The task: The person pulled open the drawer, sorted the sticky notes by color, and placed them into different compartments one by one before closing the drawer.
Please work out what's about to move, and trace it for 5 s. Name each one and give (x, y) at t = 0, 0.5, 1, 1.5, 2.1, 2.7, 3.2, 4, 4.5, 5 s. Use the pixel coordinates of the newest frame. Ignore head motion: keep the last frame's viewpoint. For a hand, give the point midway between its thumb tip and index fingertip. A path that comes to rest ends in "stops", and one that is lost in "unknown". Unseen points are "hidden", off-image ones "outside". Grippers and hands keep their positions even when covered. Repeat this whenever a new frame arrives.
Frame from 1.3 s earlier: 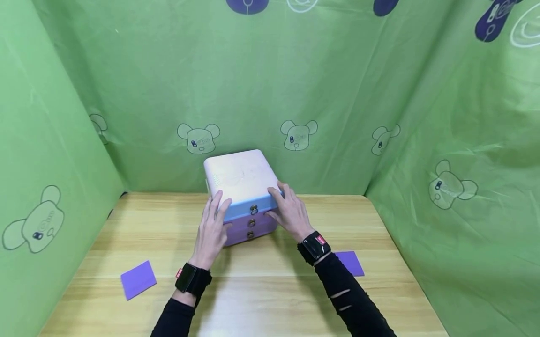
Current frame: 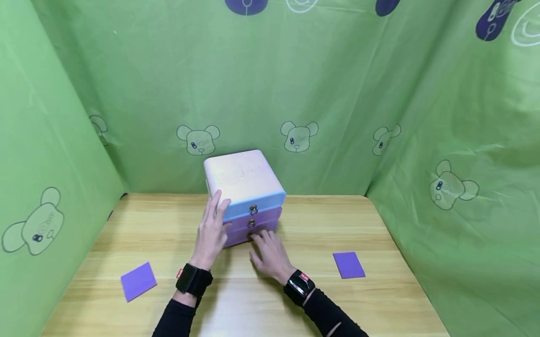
purple bottom drawer: (250, 235) (250, 234) (250, 235) (250, 237) (252, 242) (255, 248) stops
right hand: (265, 242) (263, 244) (263, 244) (263, 247) (266, 258) (272, 268) (274, 272) (307, 242) (349, 241) (356, 255)

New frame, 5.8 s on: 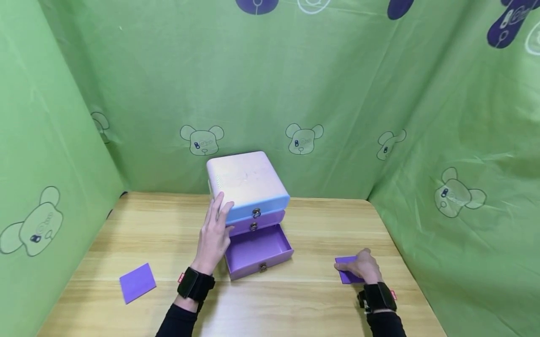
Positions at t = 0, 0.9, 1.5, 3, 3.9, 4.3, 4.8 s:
purple sticky note pad: (349, 270) (347, 243) (331, 226) (270, 242) (259, 249) (256, 251) (254, 253)
right hand: (362, 258) (365, 233) (350, 215) (287, 229) (277, 236) (278, 236) (287, 221)

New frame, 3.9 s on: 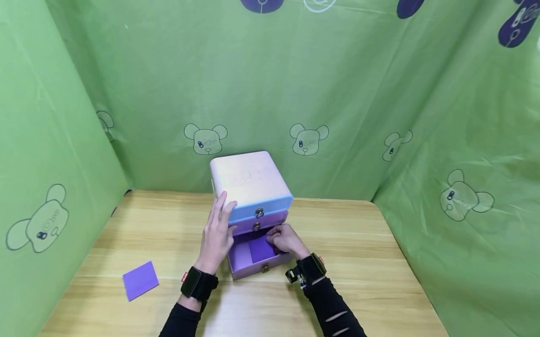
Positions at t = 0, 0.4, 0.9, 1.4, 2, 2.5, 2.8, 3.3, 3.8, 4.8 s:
purple sticky note pad: (141, 281) (141, 281) (141, 281) (141, 281) (141, 281) (146, 277) (145, 281) (146, 282) (165, 271) (202, 248)
left hand: (246, 214) (248, 214) (248, 214) (223, 230) (175, 262) (166, 270) (164, 277) (163, 276) unknown
right hand: (280, 237) (281, 236) (290, 221) (292, 205) (287, 204) stops

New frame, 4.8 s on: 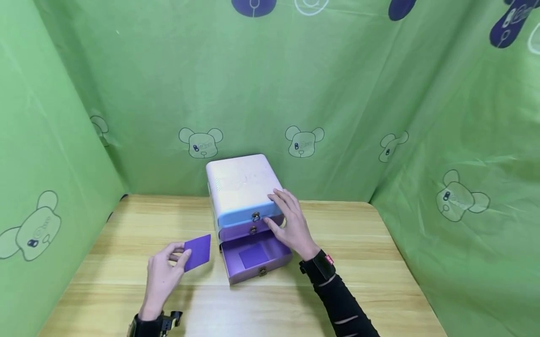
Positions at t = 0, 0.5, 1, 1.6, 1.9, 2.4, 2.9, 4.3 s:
purple sticky note pad: (197, 253) (224, 253) (244, 256) (250, 254) (252, 255) (253, 255) (253, 255) hidden
left hand: (204, 248) (231, 249) (251, 249) (258, 249) (260, 249) (260, 248) (265, 251) (245, 240)

